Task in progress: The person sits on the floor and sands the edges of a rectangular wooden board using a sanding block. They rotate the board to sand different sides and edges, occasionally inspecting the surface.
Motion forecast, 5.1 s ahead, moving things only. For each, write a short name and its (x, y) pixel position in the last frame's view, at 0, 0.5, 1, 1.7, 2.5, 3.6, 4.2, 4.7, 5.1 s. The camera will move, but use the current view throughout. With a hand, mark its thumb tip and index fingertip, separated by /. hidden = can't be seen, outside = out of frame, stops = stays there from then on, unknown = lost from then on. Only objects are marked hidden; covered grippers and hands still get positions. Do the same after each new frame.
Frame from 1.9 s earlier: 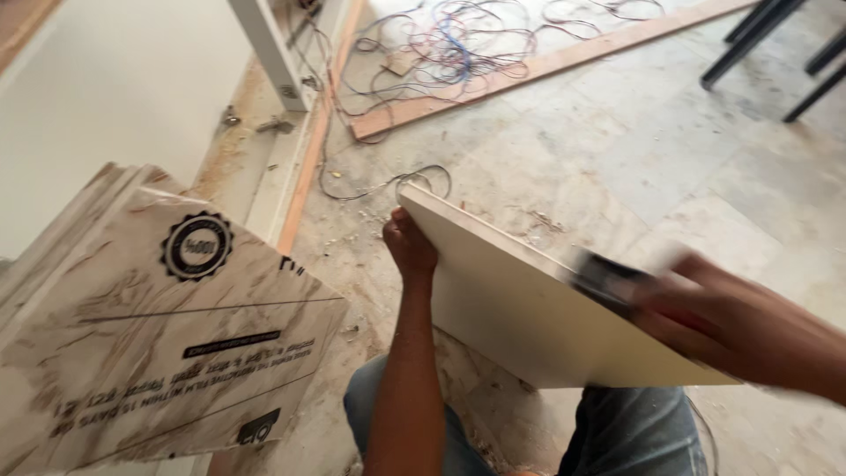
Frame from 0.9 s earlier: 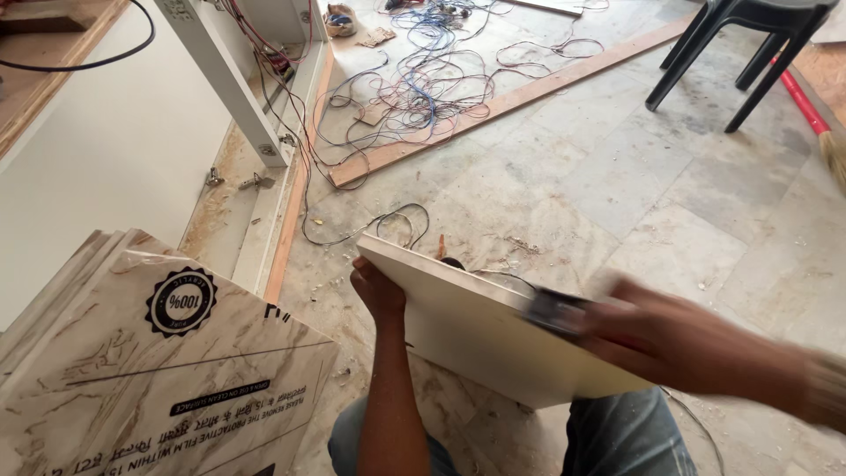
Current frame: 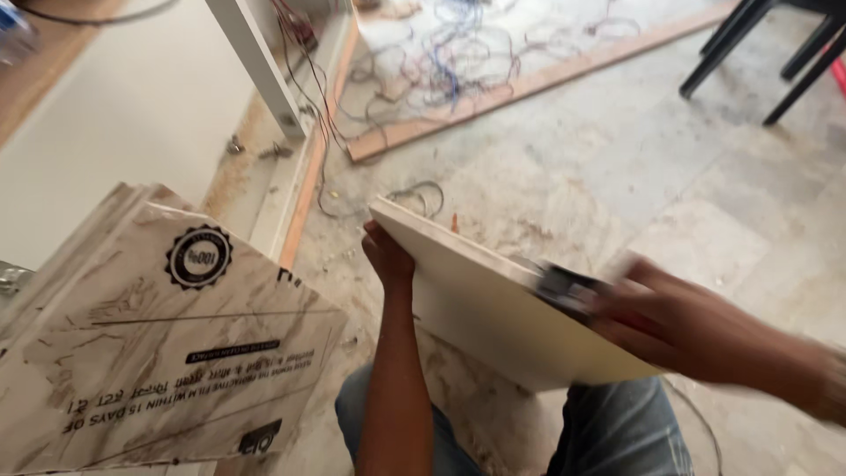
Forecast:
laminated wooden board: (492, 311) (503, 317) (503, 309) (490, 309) (485, 308) (543, 321) (555, 315) (527, 283) (555, 318)
small black and red hand plane (sanding tool): (592, 301) (408, 217) (701, 356) (584, 291) (591, 295) (714, 300) (678, 349) (685, 360) (735, 349)
left hand: (368, 224)/(402, 238) (359, 226)/(391, 228) (371, 229)/(407, 239) (372, 223)/(403, 230) (365, 223)/(397, 233) (604, 285)/(582, 264) (654, 312)/(620, 305) (694, 328)/(649, 317) (594, 260)/(551, 252)
right hand: (612, 334)/(596, 321) (413, 238)/(406, 225) (703, 391)/(671, 362) (609, 321)/(587, 306) (614, 327)/(596, 305) (726, 300)/(713, 306) (693, 349)/(676, 344) (713, 364)/(686, 356) (750, 374)/(721, 352)

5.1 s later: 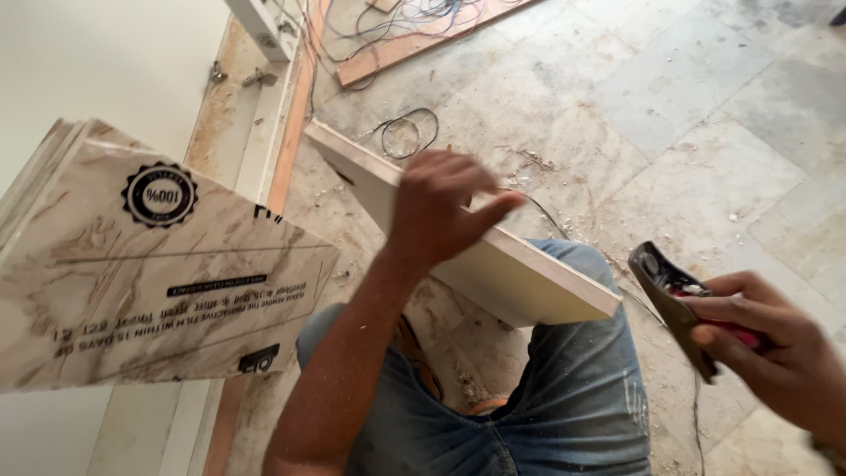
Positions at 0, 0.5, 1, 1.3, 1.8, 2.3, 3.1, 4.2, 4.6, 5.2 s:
laminated wooden board: (478, 264) (444, 249) (450, 254) (473, 245) (487, 249) (477, 248) (464, 242) (468, 244) (482, 259) (481, 256)
small black and red hand plane (sanding tool): (687, 307) (669, 316) (486, 246) (581, 267) (406, 164) (649, 290) (579, 242) (591, 264) (425, 187) (462, 194)
left hand: (520, 204)/(490, 192) (450, 198)/(447, 195) (309, 152)/(334, 143) (327, 141)/(369, 144) (339, 140)/(383, 152) (339, 148)/(379, 161) (328, 149)/(374, 167) (330, 149)/(376, 163) (333, 159)/(377, 160) (329, 160)/(373, 158)
right hand: (694, 335)/(674, 308) (674, 348)/(653, 319) (493, 279)/(481, 258) (583, 306)/(569, 282) (409, 195)/(412, 185) (640, 319)/(625, 288) (582, 279)/(572, 250) (581, 296)/(567, 270) (430, 216)/(432, 202) (459, 222)/(464, 215)

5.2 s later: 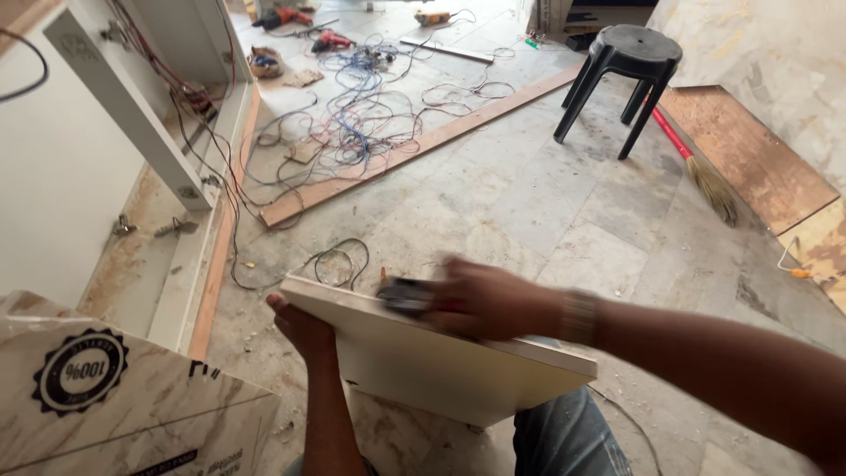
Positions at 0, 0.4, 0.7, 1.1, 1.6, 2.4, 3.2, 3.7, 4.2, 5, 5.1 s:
laminated wooden board: (436, 364) (424, 364) (422, 360) (420, 358) (424, 372) (417, 383) (432, 355) (409, 390) (435, 345) (429, 284) (430, 267)
small black and red hand plane (sanding tool): (423, 300) (483, 333) (575, 353) (298, 296) (696, 356) (522, 297) (436, 335) (469, 288) (529, 245) stops
left hand: (269, 299)/(311, 291) (268, 302)/(307, 299) (261, 305)/(299, 296) (255, 305)/(275, 288) (289, 290)/(252, 287) (400, 325)/(319, 332) (569, 400)/(452, 376) (380, 346)/(332, 348) (406, 305)/(374, 292) (418, 257)/(389, 217) (404, 243)/(396, 207)
right hand: (428, 325)/(427, 320) (500, 364)/(480, 348) (582, 380)/(561, 360) (307, 319)/(301, 305) (698, 351)/(691, 349) (539, 283)/(519, 285) (439, 326)/(427, 327) (476, 282)/(467, 281) (543, 234)/(534, 236) (545, 227)/(529, 236) (551, 229)/(534, 235)

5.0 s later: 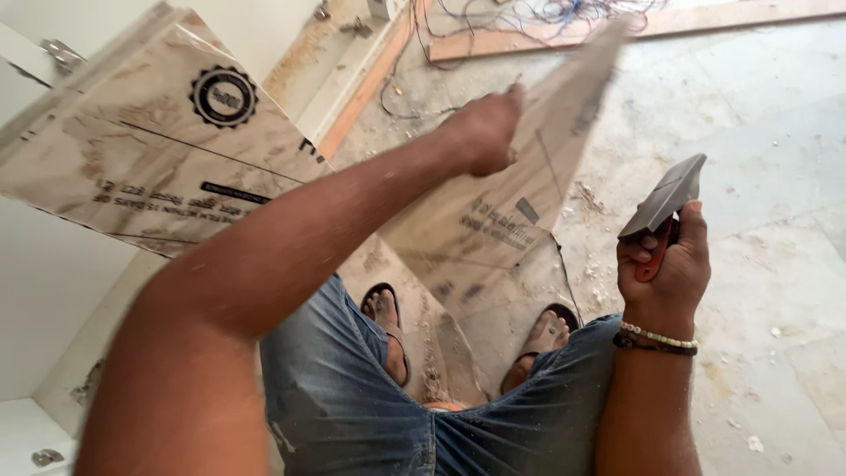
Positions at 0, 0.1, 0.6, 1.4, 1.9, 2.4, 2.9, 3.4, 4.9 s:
laminated wooden board: (509, 192) (524, 175) (518, 175) (400, 311) (405, 285) (394, 240) (394, 240) (440, 237) (434, 228)
small black and red hand plane (sanding tool): (664, 205) (673, 210) (726, 247) (657, 234) (639, 260) (614, 254) (526, 342) (494, 337) (463, 226)
left hand: (512, 156)/(508, 97) (508, 134)/(525, 88) (538, 155)/(500, 138) (411, 299)/(395, 224) (404, 267)/(401, 195) (395, 214)/(393, 153) (409, 181)/(415, 135) (393, 81)/(410, 115) (382, 78)/(417, 104)
right hand: (702, 202)/(670, 201) (711, 209)/(682, 204) (765, 245)/(737, 251) (689, 233)/(665, 232) (663, 260)/(654, 259) (629, 257)/(620, 253) (518, 394)/(524, 364) (473, 378)/(485, 354) (450, 261)/(464, 252)

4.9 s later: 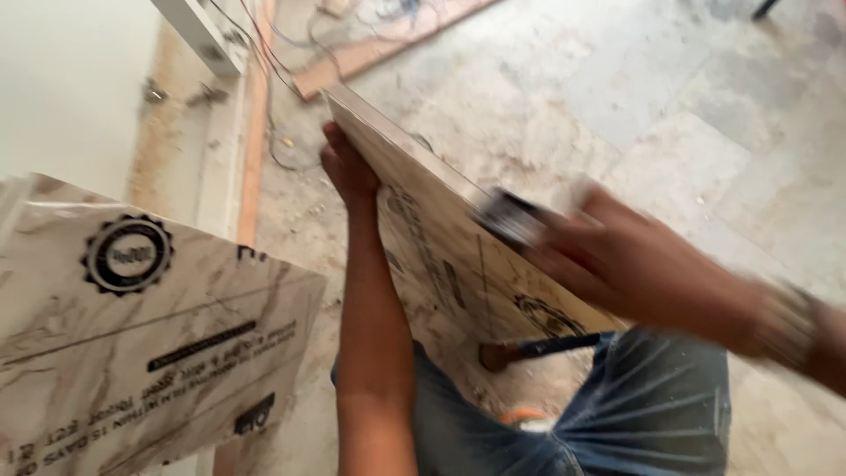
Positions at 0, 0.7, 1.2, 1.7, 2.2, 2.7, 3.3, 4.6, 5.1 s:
small black and red hand plane (sanding tool): (535, 234) (637, 275) (595, 226) (502, 180) (670, 301) (540, 241) (389, 158) (677, 341) (447, 197)
left hand: (328, 127)/(366, 137) (334, 127)/(366, 142) (336, 137)/(361, 157) (320, 140)/(352, 153) (328, 146)/(353, 167) (314, 155)/(350, 168) (310, 156)/(345, 164) (325, 153)/(362, 161) (325, 153)/(357, 170)
right hand: (553, 276)/(546, 258) (645, 320)/(622, 294) (609, 267)/(583, 247) (505, 205)/(504, 199) (669, 330)/(651, 312) (567, 285)/(555, 270) (385, 175)/(381, 169) (691, 386)/(661, 350) (465, 227)/(473, 221)

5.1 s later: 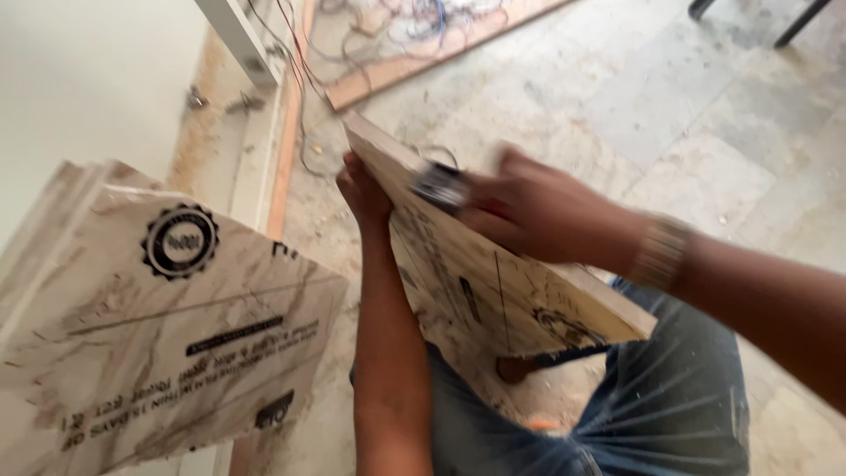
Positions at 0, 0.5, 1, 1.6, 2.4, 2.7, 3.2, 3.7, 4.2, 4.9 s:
laminated wooden board: (476, 264) (472, 261) (471, 266) (483, 283) (489, 264) (469, 262) (468, 280) (472, 273) (465, 275) (457, 270)
small black and red hand plane (sanding tool): (460, 198) (547, 255) (598, 288) (419, 182) (377, 131) (588, 268) (447, 183) (669, 341) (578, 286) (541, 264)
left hand: (347, 155)/(375, 173) (346, 150)/(378, 164) (347, 158)/(377, 173) (347, 160)/(377, 173) (350, 152)/(381, 155) (347, 151)/(377, 164) (341, 149)/(373, 159) (344, 158)/(375, 171) stops
right hand: (476, 227)/(483, 223) (565, 302)/(554, 282) (626, 334)/(599, 309) (435, 220)/(434, 206) (373, 144)/(381, 131) (610, 316)/(595, 293) (450, 205)/(444, 191) (678, 383)/(655, 360) (605, 330)/(584, 309) (560, 311)/(548, 291)

